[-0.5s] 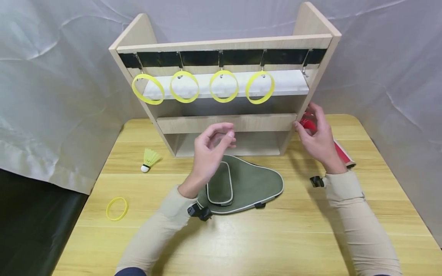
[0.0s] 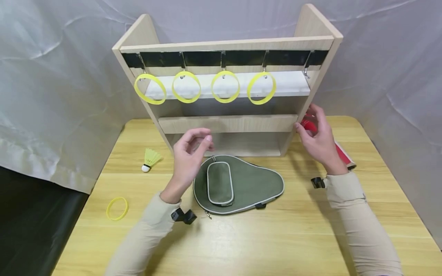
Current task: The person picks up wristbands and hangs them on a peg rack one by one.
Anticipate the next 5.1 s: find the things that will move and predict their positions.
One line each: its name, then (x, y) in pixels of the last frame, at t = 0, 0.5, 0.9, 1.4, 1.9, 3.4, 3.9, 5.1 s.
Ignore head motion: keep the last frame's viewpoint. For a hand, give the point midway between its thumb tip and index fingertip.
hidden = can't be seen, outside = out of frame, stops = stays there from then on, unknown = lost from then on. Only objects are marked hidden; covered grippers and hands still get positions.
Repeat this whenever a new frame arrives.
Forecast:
yellow wristband: (117, 209) (117, 209) (117, 209) (117, 209) (117, 209) (123, 204) (130, 205) (161, 168)
left hand: (211, 136) (179, 147) (156, 152) (133, 164) (114, 180) (117, 202) (122, 200) (149, 172)

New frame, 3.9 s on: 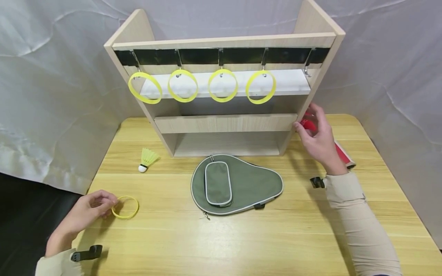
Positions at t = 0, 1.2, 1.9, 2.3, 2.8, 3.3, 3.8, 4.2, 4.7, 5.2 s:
yellow wristband: (125, 207) (156, 170) (203, 142) (227, 132) (264, 111) (300, 98) (310, 84) (306, 85) (303, 90) (302, 88)
left hand: (118, 201) (145, 173) (191, 147) (215, 137) (249, 119) (283, 108) (298, 95) (297, 93) (296, 104) (292, 103)

